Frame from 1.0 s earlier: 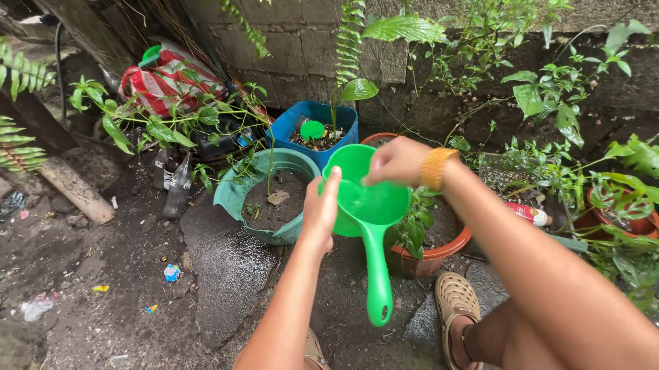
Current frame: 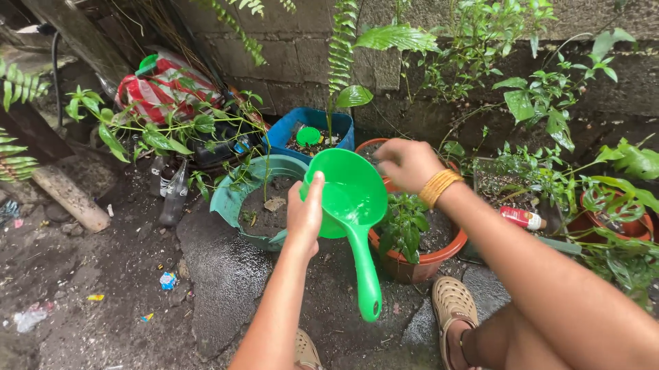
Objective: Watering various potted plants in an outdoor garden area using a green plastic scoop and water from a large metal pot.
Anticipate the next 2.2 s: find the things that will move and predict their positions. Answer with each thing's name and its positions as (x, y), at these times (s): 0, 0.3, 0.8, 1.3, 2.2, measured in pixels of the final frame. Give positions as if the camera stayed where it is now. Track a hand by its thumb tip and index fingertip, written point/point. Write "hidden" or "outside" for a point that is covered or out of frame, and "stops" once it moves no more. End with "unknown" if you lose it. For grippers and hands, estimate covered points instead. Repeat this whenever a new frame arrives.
green plastic scoop: (350, 208) (364, 214) (350, 215) (330, 209) (346, 219)
left hand: (318, 176)/(302, 181) (344, 178)/(317, 180) (315, 177)/(315, 185) (293, 179)/(304, 185) (321, 186)/(304, 187)
right hand: (384, 171)/(380, 160) (356, 222)/(357, 217) (363, 168)/(376, 181) (398, 174)/(403, 162) (348, 222)/(347, 219)

